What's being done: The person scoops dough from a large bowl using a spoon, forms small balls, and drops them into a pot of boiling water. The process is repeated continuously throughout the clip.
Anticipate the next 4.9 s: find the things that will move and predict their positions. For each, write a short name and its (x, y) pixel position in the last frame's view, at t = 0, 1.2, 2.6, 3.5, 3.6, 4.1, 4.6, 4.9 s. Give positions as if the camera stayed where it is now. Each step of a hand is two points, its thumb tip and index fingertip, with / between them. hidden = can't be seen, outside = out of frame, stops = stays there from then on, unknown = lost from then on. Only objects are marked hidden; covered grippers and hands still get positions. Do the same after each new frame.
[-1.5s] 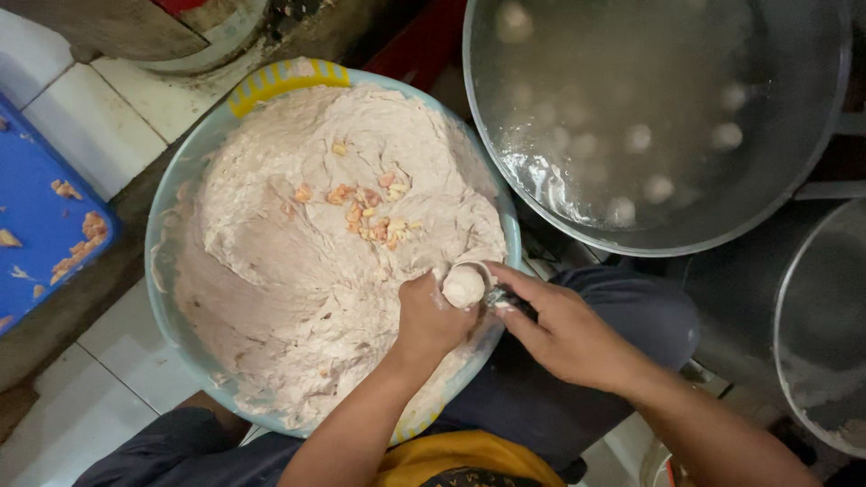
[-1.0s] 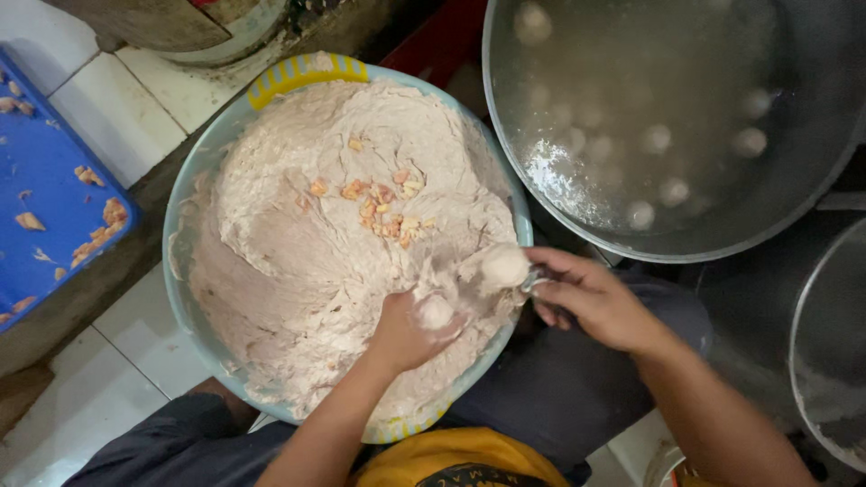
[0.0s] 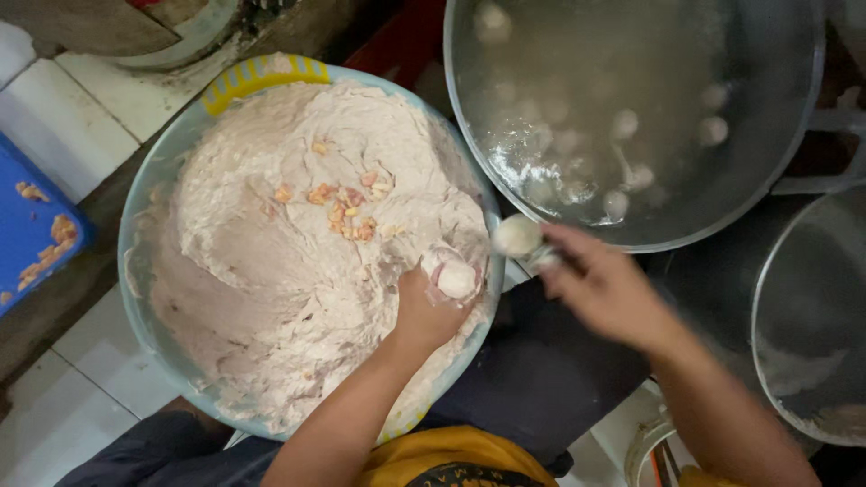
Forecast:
small metal scoop spoon with black handle: (530, 245) (556, 227) (616, 161) (521, 247) (501, 267) (495, 294) (583, 208) (591, 178)
small dough ball: hidden hidden hidden (449, 277) (456, 287) (474, 282) (570, 186) hidden
left hand: (478, 274)/(462, 265) (481, 278)/(468, 267) (452, 316)/(439, 315) (475, 275)/(459, 262) (480, 281)/(462, 263) (471, 318)/(438, 288) (479, 306)/(473, 281) (483, 283)/(479, 266)
right hand: (546, 268)/(540, 227) (569, 258)/(569, 238) (612, 165)/(610, 144) (537, 270)/(532, 249) (516, 290)/(506, 263) (502, 299)/(480, 284) (591, 207)/(571, 199) (601, 191)/(599, 165)

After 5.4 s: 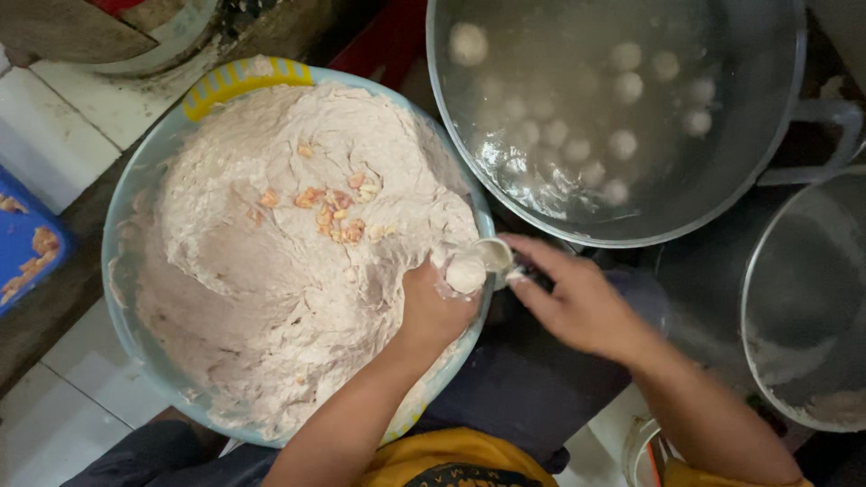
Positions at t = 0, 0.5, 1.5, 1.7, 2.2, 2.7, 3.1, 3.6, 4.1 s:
small metal scoop spoon with black handle: (503, 264) (514, 269) (492, 291) (484, 280) (588, 180) (571, 192) (501, 266) (508, 273) (589, 170)
small dough ball: (465, 273) (497, 253) hidden hidden hidden hidden hidden hidden hidden
small dough ball: hidden hidden hidden hidden hidden (452, 265) (460, 275) (486, 261) hidden
left hand: (481, 272)/(470, 258) (480, 286)/(462, 270) (483, 291)/(468, 278) (461, 316)/(434, 289) (475, 302)/(466, 277) (480, 277)/(464, 253) (478, 277)/(462, 260) (478, 297)/(457, 272) (472, 274)/(467, 263)
right hand: (514, 283)/(504, 235) (521, 271)/(501, 245) (495, 303)/(481, 257) (497, 295)/(481, 251) (581, 187)/(594, 178) (577, 218)/(593, 181) (514, 292)/(505, 254) (513, 280)/(493, 267) (590, 194)/(593, 155)

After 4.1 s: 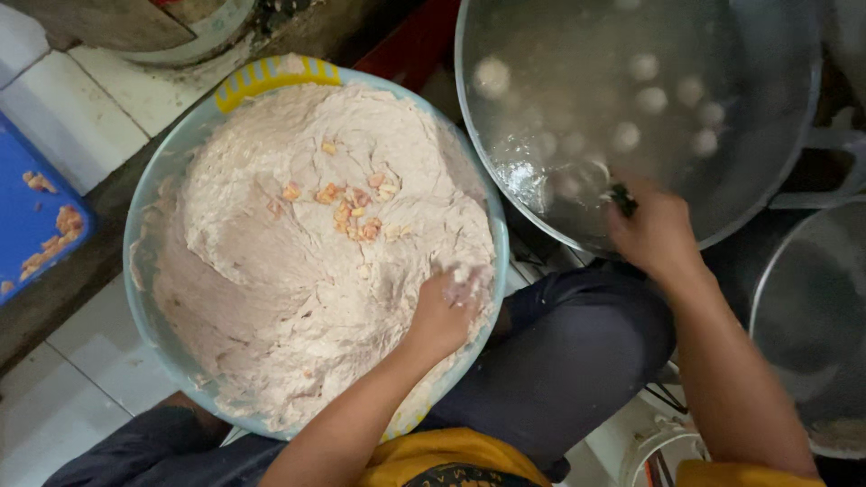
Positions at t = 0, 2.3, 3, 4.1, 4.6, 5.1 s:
small metal scoop spoon with black handle: (602, 185) hidden (476, 283) (607, 181) (510, 261) (504, 278)
small dough ball: hidden hidden hidden (453, 268) (458, 275) (484, 267)
left hand: (482, 280)/(477, 269) (384, 308)/(394, 273) (465, 288)/(437, 274) (484, 281)/(466, 258) (483, 276)/(468, 260) (484, 293)/(455, 264)
right hand: (603, 208)/(607, 171) (376, 438)/(287, 314) (473, 295)/(455, 269) (609, 210)/(627, 181) (525, 280)/(520, 258) (512, 276)/(494, 264)

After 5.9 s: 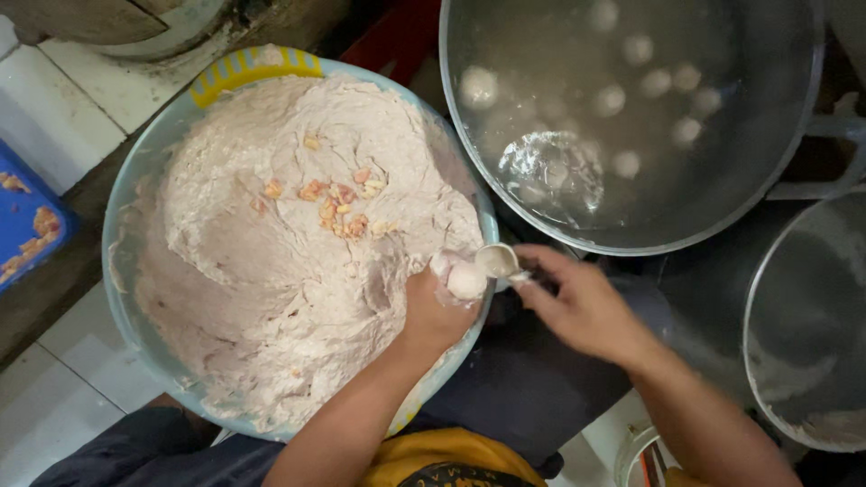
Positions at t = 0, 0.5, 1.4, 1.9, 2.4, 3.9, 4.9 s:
small metal scoop spoon with black handle: (506, 268) (502, 263) (553, 108) (486, 254) (497, 242) (485, 256) (630, 179)
small dough ball: (465, 280) (482, 250) hidden hidden hidden hidden hidden
small dough ball: hidden hidden hidden (454, 264) (474, 231) hidden hidden
left hand: (487, 277)/(472, 261) (478, 268)/(447, 235) (458, 270)/(448, 255) (473, 262)/(460, 250) (471, 283)/(444, 273) (450, 320)/(426, 293) (473, 268)/(453, 242)
right hand: (521, 284)/(513, 252) (506, 264)/(488, 249) (548, 115)/(553, 89) (498, 272)/(492, 245) (502, 245)/(489, 221) (503, 270)/(494, 228) (619, 187)/(633, 168)

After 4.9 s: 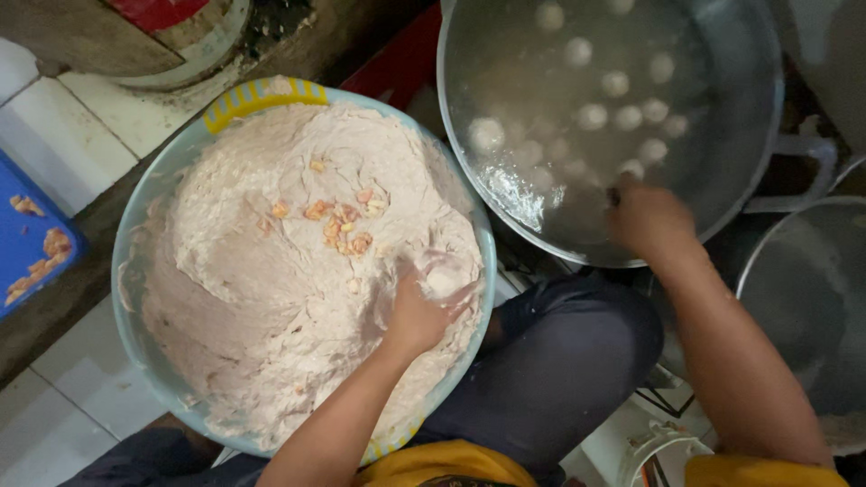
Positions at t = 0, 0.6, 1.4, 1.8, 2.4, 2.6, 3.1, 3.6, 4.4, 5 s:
small metal scoop spoon with black handle: (613, 198) (488, 288) (596, 133) (607, 142) (597, 159) (584, 165) (534, 207) (509, 229) (510, 243) (520, 230)
small dough ball: (441, 281) (463, 283) hidden hidden hidden hidden hidden hidden hidden hidden
small dough ball: hidden hidden hidden hidden hidden hidden (428, 272) (426, 268) (495, 226) hidden
left hand: (467, 284)/(447, 260) (478, 287)/(466, 274) (441, 255)/(428, 246) (400, 113)/(362, 109) (431, 269)/(413, 273) (428, 251)/(400, 242) (457, 271)/(437, 259) (457, 272)/(444, 256) (457, 291)/(423, 267) (465, 272)/(448, 268)
right hand: (604, 205)/(616, 188) (496, 312)/(482, 260) (578, 145)/(597, 92) (591, 154)/(612, 108) (573, 164)/(590, 152) (570, 174)/(588, 159) (540, 231)/(544, 213) (512, 258)/(510, 214) (518, 238)/(502, 216) (535, 244)/(528, 214)

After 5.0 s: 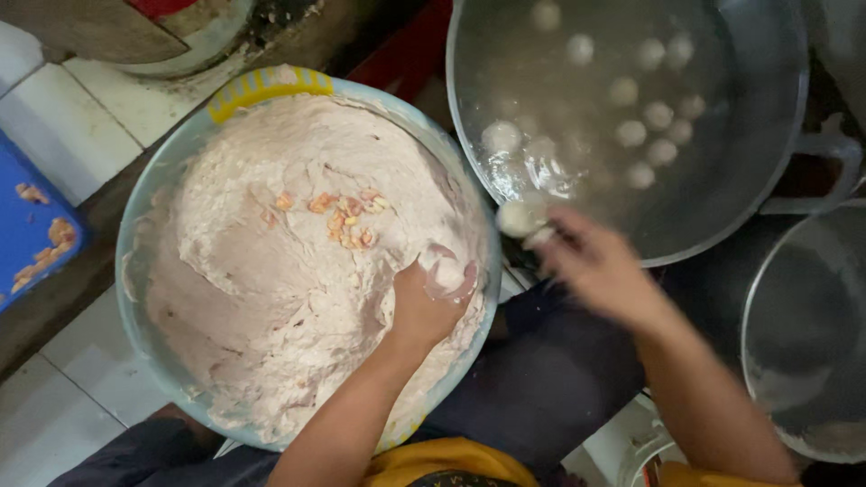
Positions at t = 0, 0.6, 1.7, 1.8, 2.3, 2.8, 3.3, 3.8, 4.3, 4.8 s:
small metal scoop spoon with black handle: (528, 226) (491, 279) (606, 144) (566, 194) (494, 282) (555, 174) (490, 276) (538, 218) (602, 200) (552, 229)
small dough ball: (448, 273) (473, 263) hidden hidden hidden hidden hidden hidden hidden hidden
small dough ball: hidden hidden (451, 269) (455, 272) (469, 270) hidden hidden hidden hidden hidden
left hand: (471, 268)/(454, 263) (474, 300)/(442, 277) (475, 269)/(460, 262) (479, 269)/(462, 260) (479, 281)/(454, 261) (462, 283)/(452, 284) (482, 283)/(472, 269) (460, 333)/(442, 316) (482, 281)/(465, 277) (486, 272)/(471, 255)
right hand: (543, 241)/(537, 209) (496, 282)/(476, 273) (589, 171)/(600, 145) (560, 221)/(557, 211) (491, 296)/(476, 271) (556, 193)/(562, 144) (499, 302)/(491, 259) (541, 239)/(546, 217) (608, 208)/(610, 198) (558, 252)/(566, 231)

